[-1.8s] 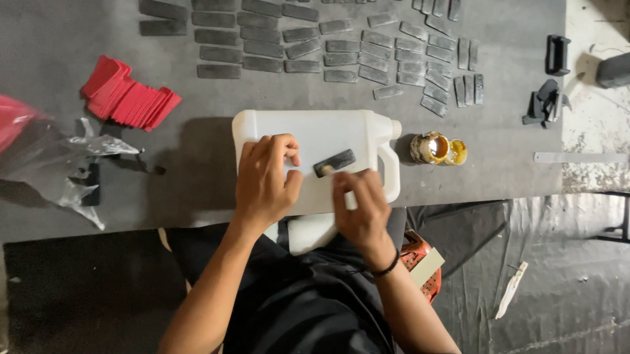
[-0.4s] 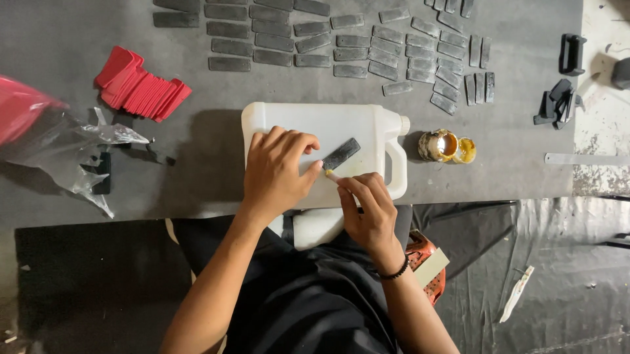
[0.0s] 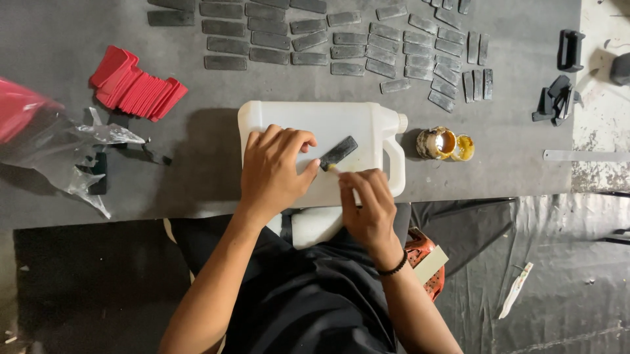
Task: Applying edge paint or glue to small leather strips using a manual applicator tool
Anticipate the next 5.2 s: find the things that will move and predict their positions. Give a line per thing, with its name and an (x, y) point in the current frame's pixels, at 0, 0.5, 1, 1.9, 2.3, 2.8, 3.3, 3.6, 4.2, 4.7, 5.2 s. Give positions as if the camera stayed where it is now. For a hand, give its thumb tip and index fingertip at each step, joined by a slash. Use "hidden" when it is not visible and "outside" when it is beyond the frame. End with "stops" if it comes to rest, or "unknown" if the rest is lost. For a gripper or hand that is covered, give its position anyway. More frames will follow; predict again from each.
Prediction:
white applicator stick with yellow tip: (339, 173) (332, 175) (356, 151) (333, 166) (354, 172) (400, 152) (375, 144) (398, 154) (447, 187) (497, 188) (508, 174)
black leather strip: (339, 153) (338, 153) (337, 154) (341, 150) (342, 152) (342, 152) (342, 155) (349, 159) (397, 168) (477, 119) (493, 112)
left hand: (317, 161)/(312, 147) (317, 163)/(313, 147) (317, 163)/(312, 147) (289, 162)/(303, 140) (289, 163)/(303, 141) (269, 148)/(280, 141) (323, 187)/(321, 167) (323, 182)/(326, 161) (385, 164)/(381, 155) (472, 104)/(472, 97) (490, 97)/(495, 93)
right hand: (344, 177)/(339, 175) (337, 179)/(332, 179) (360, 154)/(354, 151) (339, 166)/(336, 164) (367, 169)/(365, 168) (418, 153)/(412, 147) (393, 140)/(385, 137) (414, 153)/(407, 150) (459, 188)/(453, 183) (505, 192)/(500, 188) (516, 179)/(512, 173)

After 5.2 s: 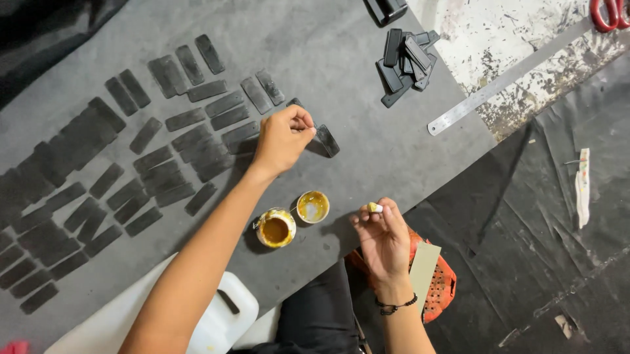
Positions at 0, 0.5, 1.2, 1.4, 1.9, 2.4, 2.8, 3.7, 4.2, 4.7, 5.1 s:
white applicator stick with yellow tip: (376, 207) (380, 207) (311, 262) (253, 307) outside outside outside outside outside outside outside
left hand: (311, 131)/(311, 126) (307, 135)/(313, 134) (178, 316)/(192, 318) outside outside outside outside outside outside outside outside
right hand: (387, 209)/(380, 204) (393, 209)/(385, 204) (323, 263)/(316, 256) (265, 306)/(256, 302) outside outside outside outside outside outside outside

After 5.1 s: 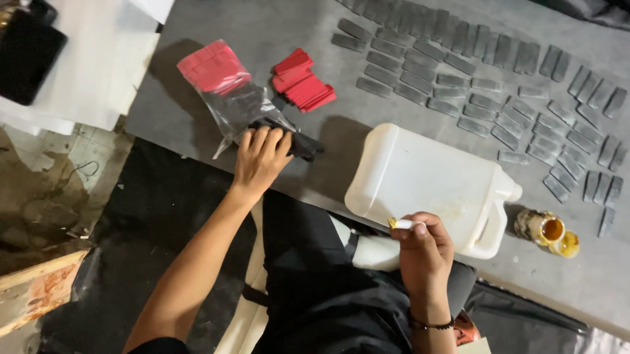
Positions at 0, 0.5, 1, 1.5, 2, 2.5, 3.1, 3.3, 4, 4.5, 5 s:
white applicator stick with yellow tip: (403, 224) (414, 229) (413, 227) (416, 226) (418, 227) (425, 229) (450, 241) (467, 247) stops
black leather strip: hidden hidden hidden hidden hidden hidden hidden hidden (454, 181) (455, 189) (456, 197)
small stack of black leather strips: hidden hidden hidden hidden hidden (312, 121) (440, 172) (438, 169) (449, 157) (444, 168) (450, 165)
loose pile of black leather strips: (290, 141) (299, 141) (301, 142) stops
left hand: (290, 151)/(288, 134) (313, 159)/(318, 133) (307, 161)/(313, 131) (289, 140)/(295, 128) (306, 137)/(308, 126) (313, 123)/(313, 133) (445, 176)/(453, 169) (447, 174)/(451, 166) (455, 162)/(464, 156) (452, 176)/(462, 167) (460, 173)/(470, 165)
right hand: (420, 227)/(412, 221) (431, 233)/(423, 226) (430, 230)/(422, 223) (433, 229)/(426, 223) (436, 231)/(429, 225) (442, 232)/(434, 226) (467, 247)/(459, 237) (486, 255)/(476, 244) stops

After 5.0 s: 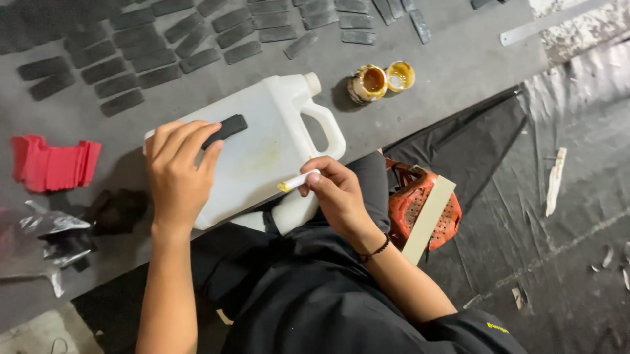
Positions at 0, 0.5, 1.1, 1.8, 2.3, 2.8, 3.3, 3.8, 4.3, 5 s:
white applicator stick with yellow tip: (296, 182) (291, 181) (269, 155) (360, 120) (394, 87) (383, 75) (394, 83) (422, 87) (426, 63) (457, 66)
black leather strip: (248, 157) (255, 163) (255, 168) (257, 162) stops
left hand: (223, 140)/(220, 127) (259, 173)/(252, 163) (253, 176)/(249, 170) (241, 177)/(239, 162) (236, 172)/(237, 161) (235, 163)/(237, 157) (235, 163)/(237, 159) (240, 167)/(243, 159) (244, 170)/(245, 160) (247, 173)/(248, 164)
right hand: (312, 176)/(305, 170) (307, 175)/(299, 170) (285, 154)/(280, 143) (369, 128)/(367, 117) (403, 89)/(401, 85) (381, 76)/(386, 73) (411, 81)/(409, 81) (437, 86)/(432, 83) (442, 69)/(435, 66) (480, 72)/(472, 68)

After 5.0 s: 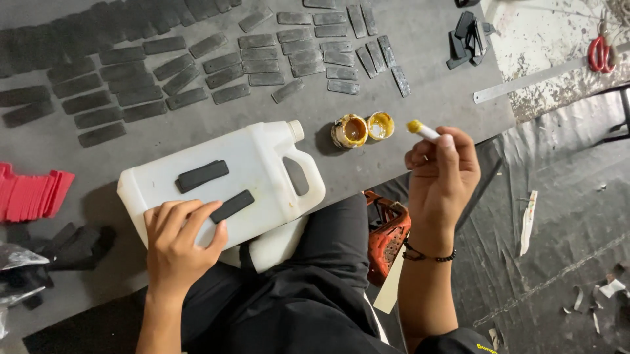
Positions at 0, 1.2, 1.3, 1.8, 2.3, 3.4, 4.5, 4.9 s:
white applicator stick with yellow tip: (424, 131) (224, 211) (236, 200) (210, 216) (222, 208) (229, 212) (235, 201) (242, 194)
left hand: (218, 214)/(219, 206) (195, 216)/(195, 208) (184, 217)/(188, 205) (167, 220)/(179, 203) (167, 220)/(181, 203) (171, 216)/(182, 202) (173, 219)/(181, 198) (172, 219)/(181, 197)
right hand: (444, 139)/(438, 134) (234, 213)/(227, 211) (241, 207)/(235, 205) (220, 217)/(212, 218) (227, 214)/(219, 214) (234, 221)/(227, 222) (245, 203)/(237, 206) (249, 199)/(241, 201)

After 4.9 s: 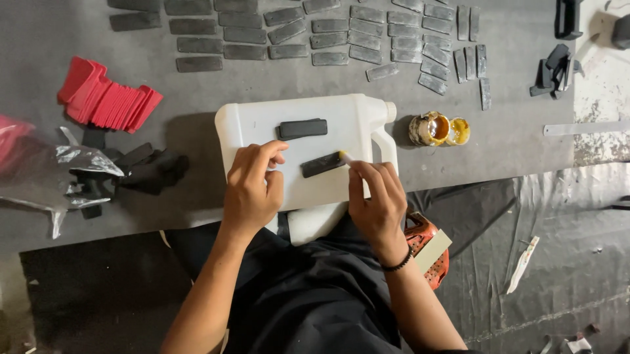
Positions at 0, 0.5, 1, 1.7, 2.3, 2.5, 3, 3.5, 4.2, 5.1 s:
white applicator stick with yellow tip: (349, 161) (349, 166) (309, 171) (346, 164) (386, 173) (376, 179) (373, 176) (373, 172) (390, 171) (401, 168)
black leather strip: (323, 164) (323, 164) (323, 164) (323, 164) (323, 164) (323, 164) (324, 165) (326, 163) (333, 159) (339, 161)
left hand: (265, 169)/(286, 149) (265, 168)/(286, 148) (263, 170)/(284, 146) (266, 170)/(283, 148) (242, 166)/(253, 147) (268, 189)/(276, 168) (287, 194)/(282, 178) (306, 185)/(288, 171) (313, 170)/(293, 162) (321, 168)/(304, 164)
right hand: (354, 168)/(348, 168) (354, 172)/(350, 171) (316, 178)/(309, 177) (356, 169)/(351, 166) (403, 177)/(397, 172) (392, 177)/(386, 174) (389, 171)/(383, 168) (391, 167)/(383, 166) (403, 167)/(397, 165) (408, 172)/(409, 170)

